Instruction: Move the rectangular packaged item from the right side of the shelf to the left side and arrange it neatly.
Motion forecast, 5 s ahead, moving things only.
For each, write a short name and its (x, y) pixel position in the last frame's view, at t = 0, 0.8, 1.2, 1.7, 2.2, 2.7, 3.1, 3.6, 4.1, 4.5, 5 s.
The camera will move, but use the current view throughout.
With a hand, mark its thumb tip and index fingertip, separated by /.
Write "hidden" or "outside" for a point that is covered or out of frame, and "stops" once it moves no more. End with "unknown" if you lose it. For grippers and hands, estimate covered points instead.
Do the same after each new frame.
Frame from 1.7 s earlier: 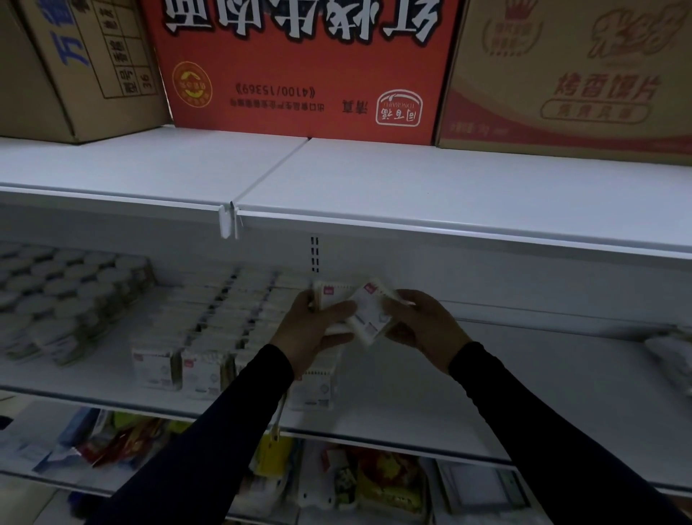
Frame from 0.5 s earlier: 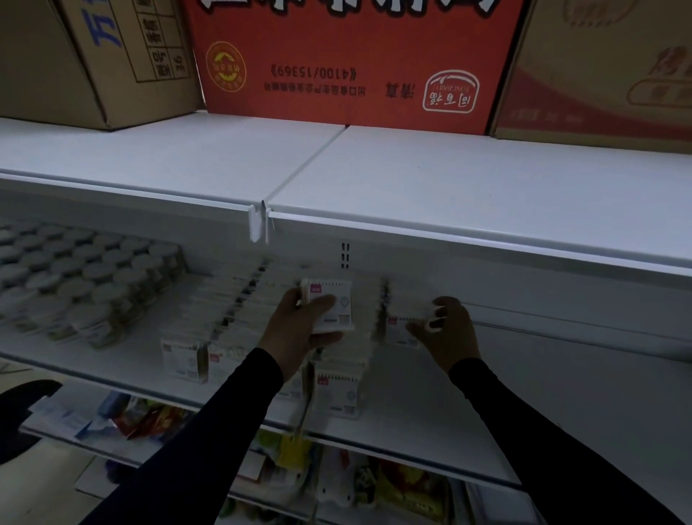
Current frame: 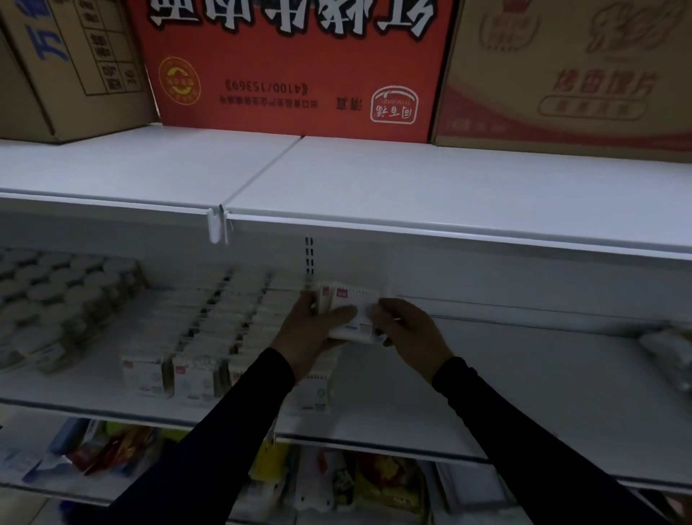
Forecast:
white cotton swab packet: (355, 313) (371, 339) (364, 332) (360, 330) (360, 330) (360, 330) (360, 330) (360, 330) hidden hidden hidden
white cotton swab packet: (325, 300) (304, 309) (297, 310) (318, 312) (374, 317) (372, 350) (369, 344) stops
left hand: (354, 310)/(345, 299) (299, 304)/(302, 299) (293, 304)/(297, 299) (311, 308)/(316, 300) (337, 303)/(342, 293) (310, 333)/(295, 304) (308, 335)/(296, 306) (313, 335)/(297, 305) (358, 329)/(350, 304) (527, 380)/(511, 348) outside/(686, 387)
right hand: (372, 308)/(368, 314) (381, 343)/(394, 343) (376, 338)/(387, 336) (390, 313)/(400, 315) (385, 311)/(396, 328) (378, 349)/(388, 341) (377, 342)/(389, 333) (373, 342)/(391, 331) (431, 345)/(446, 315) (617, 414)/(639, 384) outside

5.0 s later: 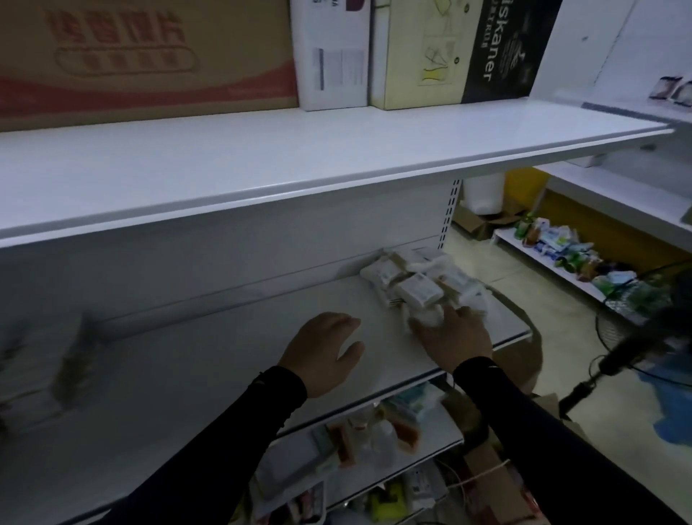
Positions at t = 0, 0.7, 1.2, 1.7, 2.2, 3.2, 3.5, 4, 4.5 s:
white cotton swab packet: (425, 316) (368, 345) (323, 335) (307, 326) (296, 313) (231, 325) (121, 359) outside outside
white cotton swab packet: (419, 289) (414, 291) (377, 319) (365, 322) (320, 322) (261, 334) (166, 358) outside outside
white cotton swab packet: hidden hidden (365, 294) (365, 294) (369, 297) (315, 325) (241, 340) (50, 420) (40, 416)
left hand: (361, 340)/(357, 312) (370, 343)/(351, 322) (324, 338)/(309, 323) (314, 330)/(302, 317) (316, 317)/(302, 309) (264, 324)/(240, 317) (154, 350)/(132, 341) outside outside
right hand: (412, 319)/(442, 306) (410, 308)/(419, 287) (385, 342)/(379, 327) (365, 326)/(374, 302) (362, 300)/(375, 292) (313, 326)/(322, 304) (246, 341)/(242, 322) (43, 421)/(47, 400) (22, 412)/(37, 386)

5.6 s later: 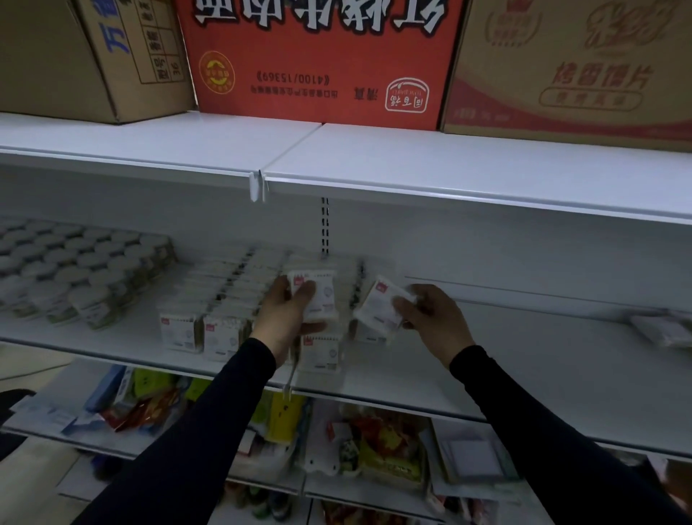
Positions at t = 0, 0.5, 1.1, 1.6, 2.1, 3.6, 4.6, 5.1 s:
white cotton swab packet: (314, 294) (302, 307) (310, 310) (357, 313) (373, 343) (386, 347) hidden hidden
white cotton swab packet: (384, 305) (373, 336) (375, 336) (377, 341) hidden hidden hidden hidden
left hand: (310, 283)/(313, 279) (305, 286)/(294, 283) (310, 294)/(306, 288) (349, 306)/(361, 300) (315, 301)/(303, 277) (554, 336)/(533, 312) (676, 338)/(653, 316) (673, 344)/(675, 339)
right hand: (395, 300)/(403, 293) (377, 329)/(387, 315) (376, 328)/(389, 311) (371, 299)/(375, 297) (386, 337)/(392, 327) (630, 376)/(649, 352) outside outside

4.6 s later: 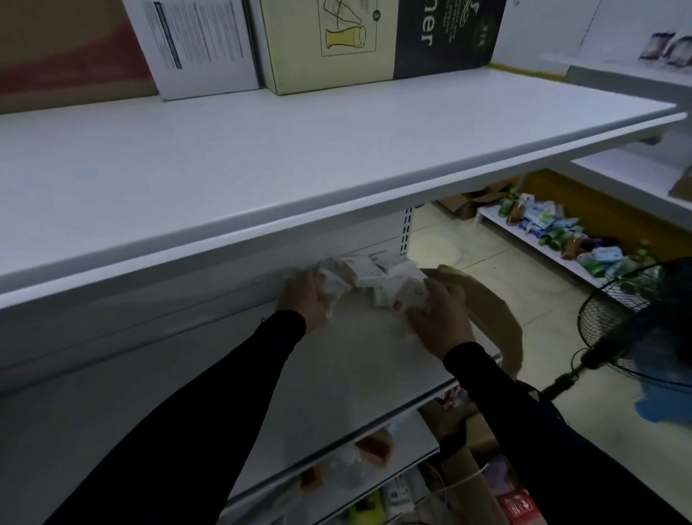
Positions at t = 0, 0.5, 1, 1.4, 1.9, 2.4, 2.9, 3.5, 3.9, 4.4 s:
white cotton swab packet: (331, 284) (303, 314) (274, 316) hidden hidden hidden hidden hidden hidden hidden
white cotton swab packet: (409, 292) (343, 313) (295, 326) (253, 336) (266, 327) (271, 326) hidden hidden hidden hidden
white cotton swab packet: (362, 270) (362, 270) (362, 270) (347, 273) (317, 295) (310, 326) (309, 332) (145, 376) outside outside
white cotton swab packet: (431, 321) (431, 321) (431, 321) (431, 321) (431, 321) (431, 321) (426, 316) (237, 360) outside outside
left hand: (331, 295)/(316, 275) (308, 316)/(310, 308) (301, 326)/(301, 318) (259, 331)/(254, 322) (271, 321)/(262, 313) (307, 325)/(289, 312) (303, 333)/(293, 319) (126, 384)/(125, 361) outside outside
right hand: (411, 310)/(424, 282) (354, 310)/(353, 306) (343, 297)/(344, 299) (349, 285)/(373, 272) (326, 308)/(327, 308) (325, 331)/(332, 341) (405, 316)/(446, 320) (233, 372)/(253, 329) outside outside

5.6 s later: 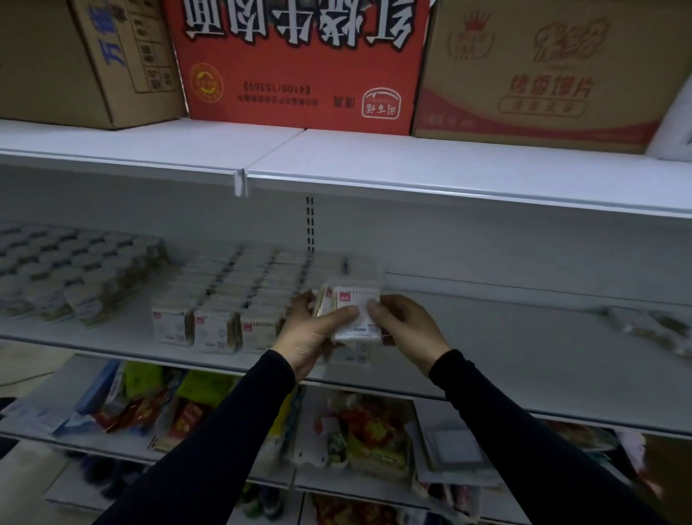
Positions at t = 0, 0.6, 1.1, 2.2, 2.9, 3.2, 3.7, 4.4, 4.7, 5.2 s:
white cotton swab packet: hidden hidden hidden hidden (362, 289) (347, 286) (339, 285) (375, 281) (401, 283) (406, 301)
white cotton swab packet: (327, 302) (326, 294) (313, 305) (353, 292) (419, 277) (417, 292) (401, 284) (405, 279) stops
white cotton swab packet: (357, 313) (425, 285) (407, 277) (410, 263) (410, 263) (410, 263) hidden hidden hidden hidden
left hand: (357, 309)/(332, 292) (327, 284)/(315, 279) (317, 291)/(293, 285) (347, 289)/(347, 283) (358, 276)/(356, 282) (346, 273)/(347, 277) (337, 271)/(339, 273) (371, 277)/(373, 278) (384, 274)/(379, 265) (345, 294)/(327, 277)
right hand: (369, 299)/(367, 306) (426, 286)/(436, 292) (409, 282)/(416, 286) (409, 267)/(408, 285) (428, 273)/(443, 294) (422, 292)/(432, 292) (407, 284)/(416, 286) (408, 262)/(406, 279) (409, 273)/(422, 289) (409, 295)/(416, 288)

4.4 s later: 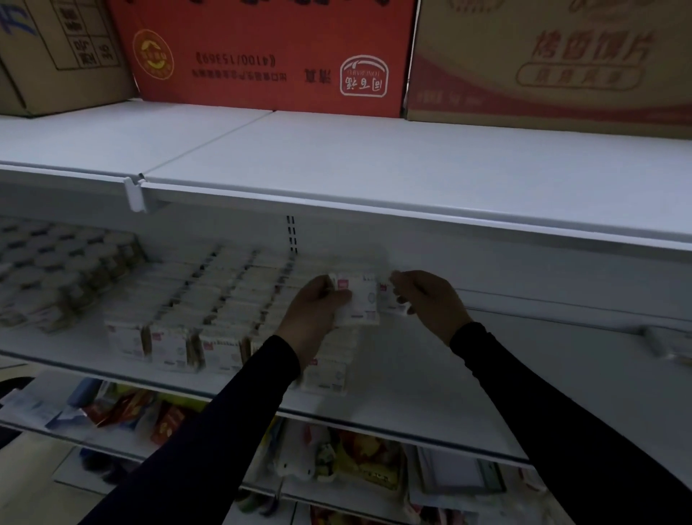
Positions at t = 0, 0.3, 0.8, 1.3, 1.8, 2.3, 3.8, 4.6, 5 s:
white cotton swab packet: (355, 298) (386, 301) (397, 315) (394, 304) stops
white cotton swab packet: (670, 343) (670, 343) (670, 343) (670, 343) (670, 343) (670, 343) (646, 375) (642, 357) (631, 345)
left hand: (348, 294)/(351, 294) (364, 292)/(360, 278) (319, 312)/(305, 286) (317, 313)/(308, 289) (332, 310)/(328, 287) (503, 370)/(489, 336) (656, 375)/(618, 362) (647, 357)/(633, 350) (668, 356)/(639, 347)
right hand: (394, 276)/(394, 294) (395, 290)/(412, 308) (400, 310)/(410, 300) (397, 299)/(411, 288) (426, 314)/(440, 291) (609, 408)/(639, 377) outside outside (682, 373)/outside

